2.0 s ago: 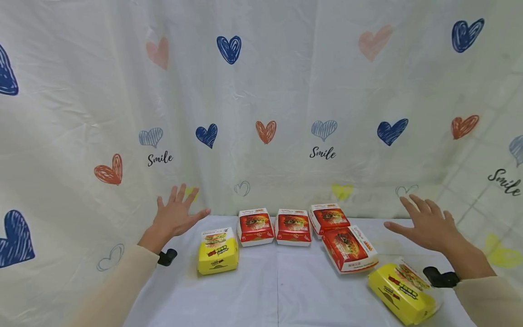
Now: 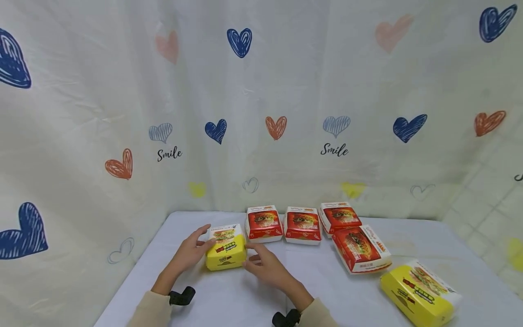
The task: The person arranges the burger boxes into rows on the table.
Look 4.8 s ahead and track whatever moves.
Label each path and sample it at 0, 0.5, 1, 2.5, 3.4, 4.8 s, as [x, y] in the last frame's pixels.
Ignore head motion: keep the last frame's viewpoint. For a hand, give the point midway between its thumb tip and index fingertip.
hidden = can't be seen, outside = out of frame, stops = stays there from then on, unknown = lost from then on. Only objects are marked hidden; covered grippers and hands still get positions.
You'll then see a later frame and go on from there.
yellow and white burger box: [226, 248] [226, 254] [229, 260] [239, 263] stops
left hand: [218, 233] [221, 241] [225, 244] [236, 246] stops
right hand: [249, 254] [250, 260] [256, 258] [262, 249] [262, 250] [262, 255]

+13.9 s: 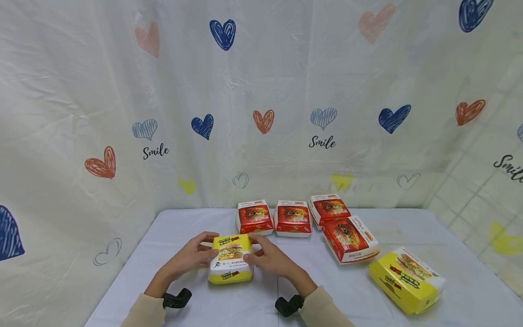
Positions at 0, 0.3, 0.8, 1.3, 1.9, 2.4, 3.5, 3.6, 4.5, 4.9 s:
left hand: [225, 243] [226, 243] [228, 241] [228, 242] [228, 242] [228, 242] [227, 238] [226, 238] [232, 222] [241, 216]
right hand: [251, 247] [252, 248] [253, 247] [254, 247] [253, 247] [253, 248] [259, 243] [260, 242] [270, 222] [266, 211]

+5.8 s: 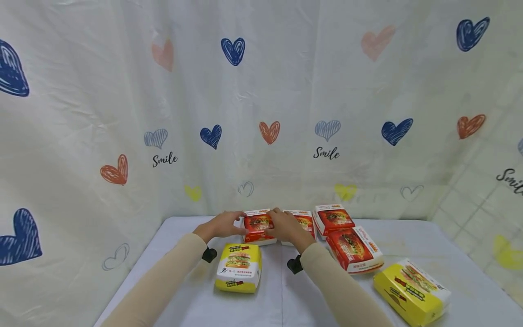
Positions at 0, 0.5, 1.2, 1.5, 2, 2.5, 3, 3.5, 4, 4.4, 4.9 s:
red and white burger box: [259, 226] [257, 227] [254, 228] [251, 228] [249, 228] stops
left hand: [255, 226] [255, 227] [251, 227] [248, 227] [248, 227] [249, 224] [249, 224] [248, 223] [246, 224] stops

